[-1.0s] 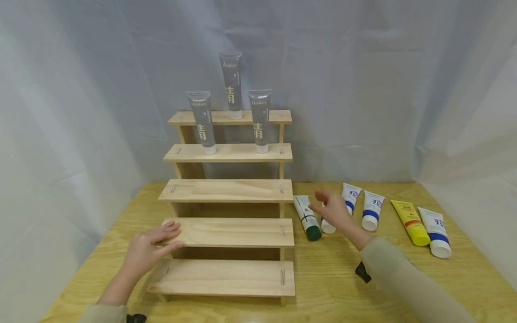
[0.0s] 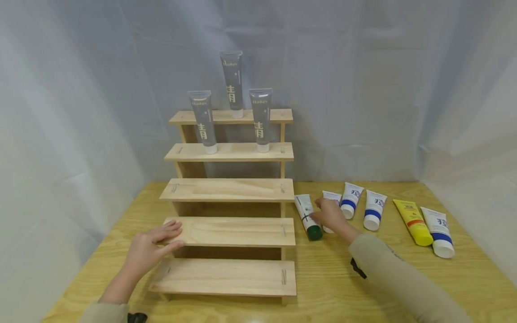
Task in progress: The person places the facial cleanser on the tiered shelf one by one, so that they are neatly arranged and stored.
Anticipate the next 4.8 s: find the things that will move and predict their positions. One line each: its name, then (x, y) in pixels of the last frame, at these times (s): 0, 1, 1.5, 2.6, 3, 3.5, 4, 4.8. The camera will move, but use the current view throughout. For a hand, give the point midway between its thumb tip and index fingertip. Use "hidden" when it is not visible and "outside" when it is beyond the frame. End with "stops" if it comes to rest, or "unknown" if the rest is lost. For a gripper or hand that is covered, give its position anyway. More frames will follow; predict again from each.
white tube with green cap: (307, 217) (305, 216) (304, 216) (316, 198) (323, 191) (315, 186) (295, 177) (257, 167)
right hand: (304, 207) (299, 214) (297, 217) (310, 200) (315, 195) (308, 191) (289, 183) (255, 174)

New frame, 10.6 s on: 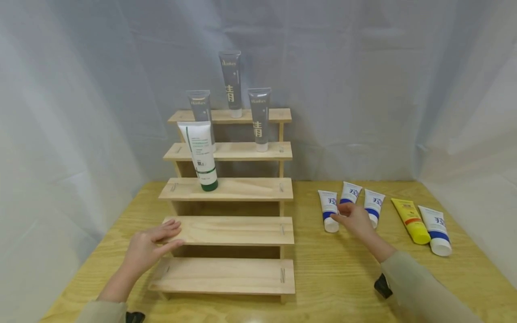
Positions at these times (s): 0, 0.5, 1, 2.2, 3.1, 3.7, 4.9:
white tube with blue band: (330, 211) (330, 211) (327, 210) (323, 209) (327, 180) (317, 166) (274, 155)
right hand: (325, 209) (325, 212) (321, 217) (314, 218) (319, 192) (306, 181) (266, 172)

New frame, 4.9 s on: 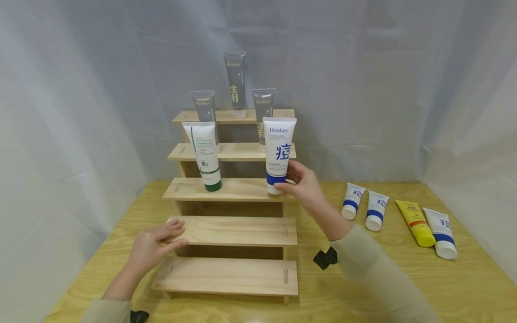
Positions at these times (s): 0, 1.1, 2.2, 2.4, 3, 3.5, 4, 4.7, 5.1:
white tube with blue band: (278, 156) (263, 159) stops
right hand: (270, 172) (260, 173) (264, 172) (268, 173) (294, 182) (321, 192) (346, 198) (353, 195) (350, 199)

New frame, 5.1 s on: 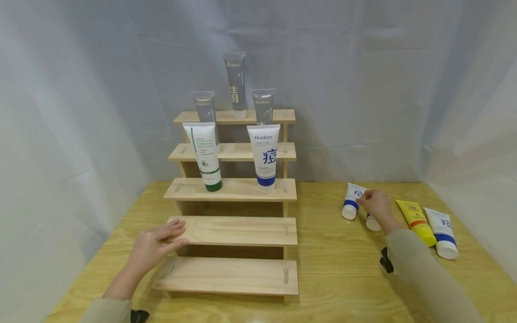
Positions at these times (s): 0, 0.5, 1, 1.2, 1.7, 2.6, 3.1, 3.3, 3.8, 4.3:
white tube with blue band: (352, 201) (352, 201) (350, 200) (348, 199) (347, 198) (346, 194) (346, 194) (342, 196) (330, 202) (304, 207)
right hand: (351, 199) (348, 202) (343, 201) (341, 202) (339, 199) (338, 199) (338, 201) (334, 205) (323, 211) (299, 218)

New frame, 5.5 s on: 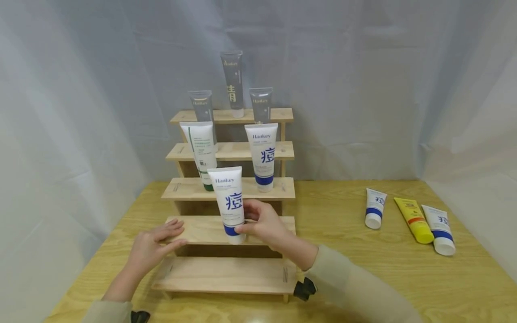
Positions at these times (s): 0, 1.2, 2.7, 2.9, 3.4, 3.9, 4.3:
white tube with blue band: (231, 205) (201, 207) stops
right hand: (230, 215) (203, 215) (270, 213) (291, 215) (335, 215) (361, 208) (372, 204)

